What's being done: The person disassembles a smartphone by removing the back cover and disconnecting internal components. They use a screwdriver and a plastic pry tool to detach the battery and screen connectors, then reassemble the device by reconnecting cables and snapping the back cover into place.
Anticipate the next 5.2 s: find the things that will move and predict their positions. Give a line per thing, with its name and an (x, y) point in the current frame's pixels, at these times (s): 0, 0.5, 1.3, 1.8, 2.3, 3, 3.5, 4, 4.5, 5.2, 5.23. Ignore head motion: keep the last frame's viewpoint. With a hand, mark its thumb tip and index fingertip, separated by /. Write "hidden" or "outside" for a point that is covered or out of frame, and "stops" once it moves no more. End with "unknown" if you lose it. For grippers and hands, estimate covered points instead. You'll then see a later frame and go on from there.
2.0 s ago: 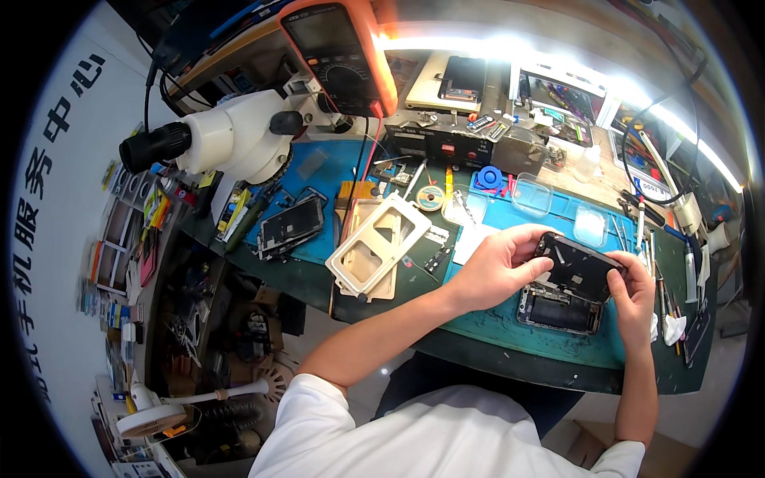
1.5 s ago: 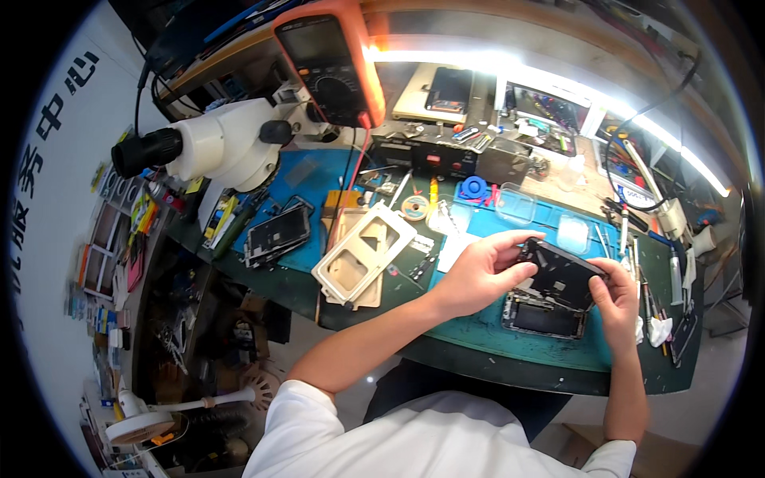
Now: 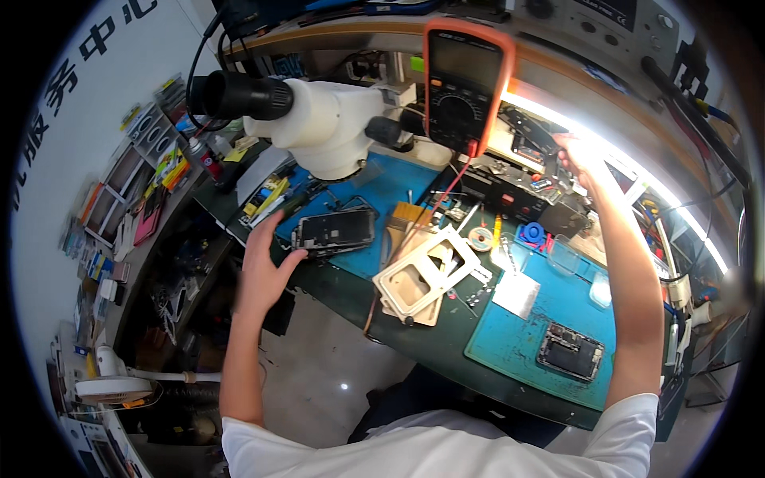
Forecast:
black phone screen assembly: (335, 229) (341, 228) (251, 243) (259, 233) (316, 296) (275, 290) (255, 240) (342, 189) (349, 185) stops
black phone screen assembly: hidden hidden (335, 230) (342, 232) (345, 317) hidden hidden hidden hidden hidden hidden
black phone screen assembly: hidden hidden hidden hidden (333, 231) (339, 231) (368, 233) (500, 310) (475, 324) (439, 311) (440, 309)
left hand: (302, 250)/(280, 210) (318, 254)/(324, 207) (242, 279)/(216, 228) (249, 268)/(224, 221) (298, 335)/(294, 272) (283, 331)/(262, 274) (262, 276)/(231, 227) (333, 213)/(319, 163) (317, 219)/(311, 190) (385, 316)/(403, 307) (386, 317)/(403, 307)
right hand: (553, 136)/(550, 139) (593, 183)/(590, 170) (374, 264)/(365, 224) (370, 252)/(366, 205) (355, 326)/(359, 279) (375, 250)/(360, 197) (409, 257)/(410, 210) (547, 350)/(551, 288) (526, 364)/(525, 304) (483, 330)/(493, 275) (481, 330)/(488, 282)

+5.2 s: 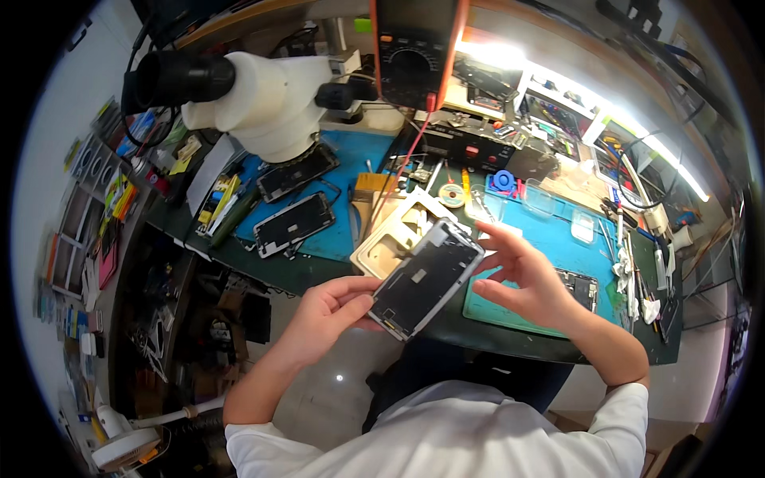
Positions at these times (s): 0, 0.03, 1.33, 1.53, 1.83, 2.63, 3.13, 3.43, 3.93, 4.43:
black phone screen assembly: (426, 278) (426, 277) (449, 321) (451, 308) (509, 300) (600, 276) (604, 273) (607, 268) (609, 251) (594, 262)
left hand: (368, 297)/(384, 284) (369, 298)/(384, 284) (380, 295)/(380, 285) (397, 316)/(403, 303) (448, 310)/(462, 293) (555, 293)/(556, 286) (563, 300)/(561, 286) (569, 291)/(564, 278) (535, 298)/(538, 281) (545, 302)/(565, 279)
right hand: (475, 289)/(471, 230) (473, 289)/(467, 239) (471, 312)/(477, 313) (481, 307)/(486, 296) (512, 299)/(505, 282) (593, 295)/(596, 255) (597, 290)/(601, 254) (602, 280)/(602, 249) (602, 260)/(598, 241) (593, 263)/(577, 256)

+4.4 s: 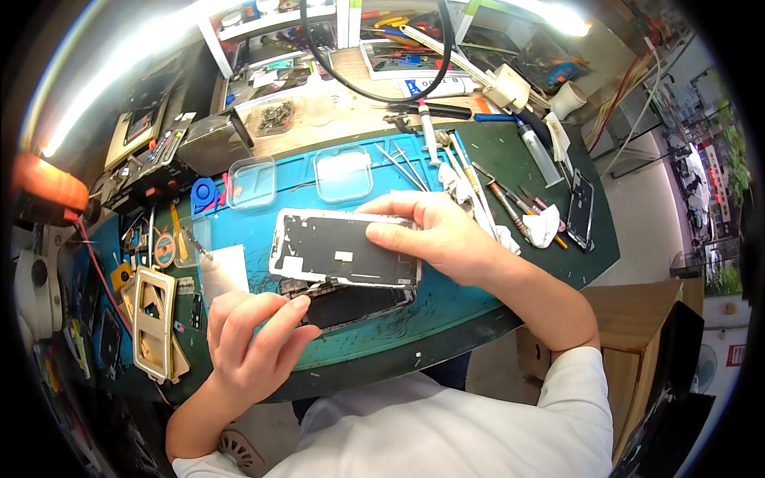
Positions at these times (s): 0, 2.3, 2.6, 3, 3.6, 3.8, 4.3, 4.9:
black phone screen assembly: (345, 249) (309, 256) (310, 258) (310, 258) (309, 259) (308, 259) (309, 261) (327, 249)
left hand: (310, 325)/(303, 301) (323, 342)/(304, 293) (320, 341)/(311, 294) (322, 339)/(315, 294) (322, 336)/(318, 295) (322, 334)/(323, 296) (318, 336)/(317, 295) (282, 273)/(287, 242)
right hand: (368, 232)/(352, 224) (360, 248)/(345, 230) (362, 250)/(344, 231) (356, 251)/(343, 234) (359, 254)/(338, 232) (359, 255)/(338, 233) (352, 257)/(339, 238) (363, 245)/(351, 212)

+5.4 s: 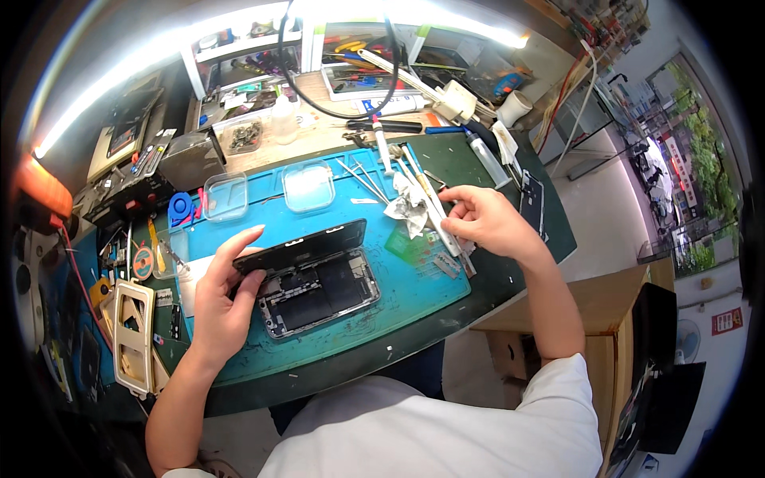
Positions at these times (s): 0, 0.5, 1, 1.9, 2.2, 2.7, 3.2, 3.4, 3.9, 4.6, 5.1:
metal tweezers with yellow band: (460, 206) (445, 267) (378, 308) (357, 337) (352, 337) (351, 337) stops
left hand: (255, 280)/(257, 231) (266, 278)/(265, 249) (305, 275)/(256, 249) (300, 279)/(258, 248) (304, 282)/(259, 247) (300, 281)/(258, 252) (300, 283)/(258, 254) (299, 282)/(258, 253) (301, 282)/(260, 251) (284, 278)/(259, 247) (282, 278)/(258, 247)
right hand: (444, 223)/(440, 202) (425, 274)/(423, 259) (356, 304)/(344, 291) (363, 317)/(332, 294) (355, 313)/(327, 292) (358, 315)/(322, 294) (358, 318)/(320, 295) (360, 319)/(322, 295) (359, 317)/(323, 295) (328, 336)/(314, 291) (327, 328)/(318, 293)

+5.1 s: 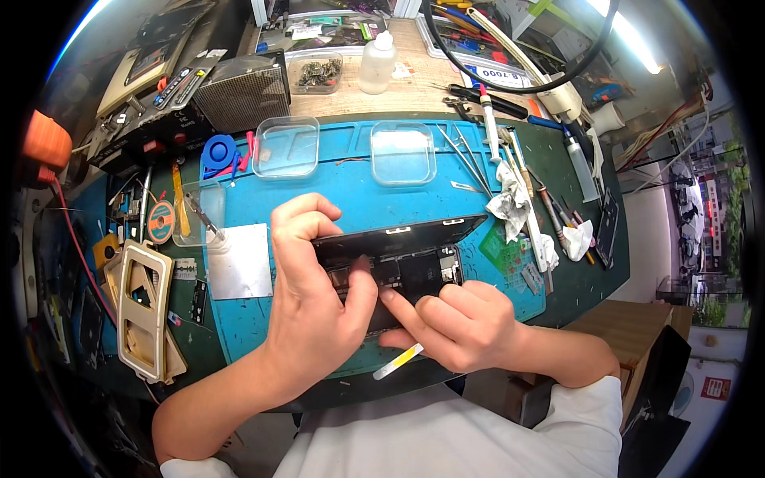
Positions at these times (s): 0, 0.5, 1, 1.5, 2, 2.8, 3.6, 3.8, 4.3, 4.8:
black phone screen assembly: (397, 239) (397, 240) (396, 243) (393, 279) (395, 289) (381, 284) (380, 285) (382, 284) (377, 284) (386, 296)
metal tweezers with yellow band: (416, 349) (415, 348) (417, 345) (484, 325) (471, 318) (487, 173) (444, 160) stops
left hand: (350, 264)/(331, 225) (348, 267)/(333, 226) (347, 261)/(333, 232) (351, 321)/(356, 267) (338, 338)/(361, 251) (327, 334)/(346, 233) (328, 329)/(348, 227) (326, 329)/(345, 227) (317, 328)/(338, 226) (327, 338)/(355, 245)
right hand: (393, 330)/(394, 290) (391, 329)/(390, 292) (399, 329)/(398, 292) (459, 285)/(460, 270) (451, 313)/(451, 272) (490, 184)/(490, 166) (450, 145)/(462, 140) (452, 153)/(463, 141) (461, 159)/(475, 138) (450, 182)/(454, 175)

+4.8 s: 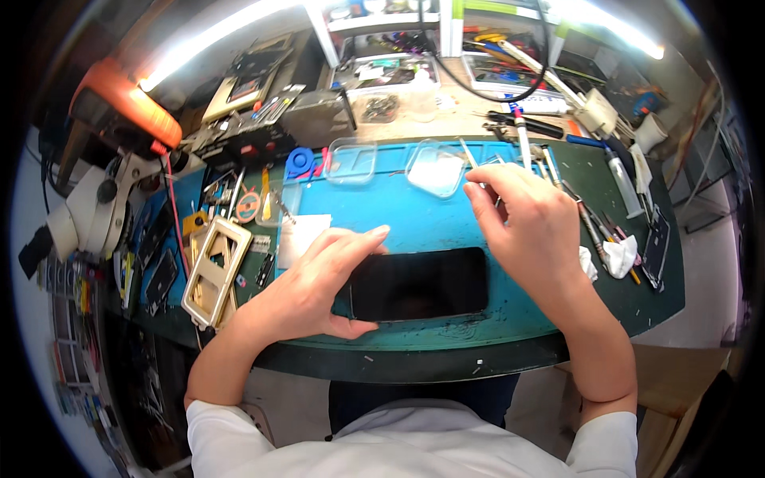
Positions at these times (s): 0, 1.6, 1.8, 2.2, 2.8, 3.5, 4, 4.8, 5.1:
right hand: (474, 186)/(478, 180) (472, 216)/(472, 210) (469, 220)/(468, 214) stops

